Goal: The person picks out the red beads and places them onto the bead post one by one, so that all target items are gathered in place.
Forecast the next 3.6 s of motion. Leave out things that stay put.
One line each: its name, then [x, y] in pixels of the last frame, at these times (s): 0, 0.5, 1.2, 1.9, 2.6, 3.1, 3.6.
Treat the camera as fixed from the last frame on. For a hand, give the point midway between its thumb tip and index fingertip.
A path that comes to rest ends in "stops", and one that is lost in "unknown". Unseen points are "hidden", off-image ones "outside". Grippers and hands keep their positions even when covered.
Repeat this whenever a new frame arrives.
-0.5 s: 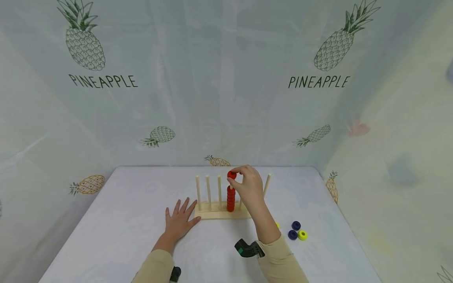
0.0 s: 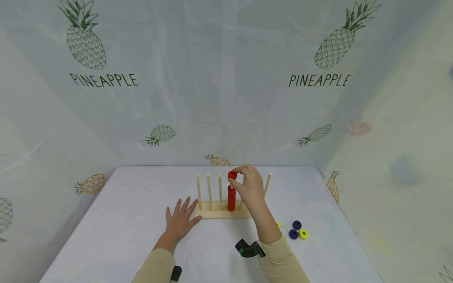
red wooden bead: [232, 175] [232, 176] [232, 185] stops
right hand: [231, 178] [231, 179] [231, 180] [230, 178] [230, 184] [240, 188] [250, 195]

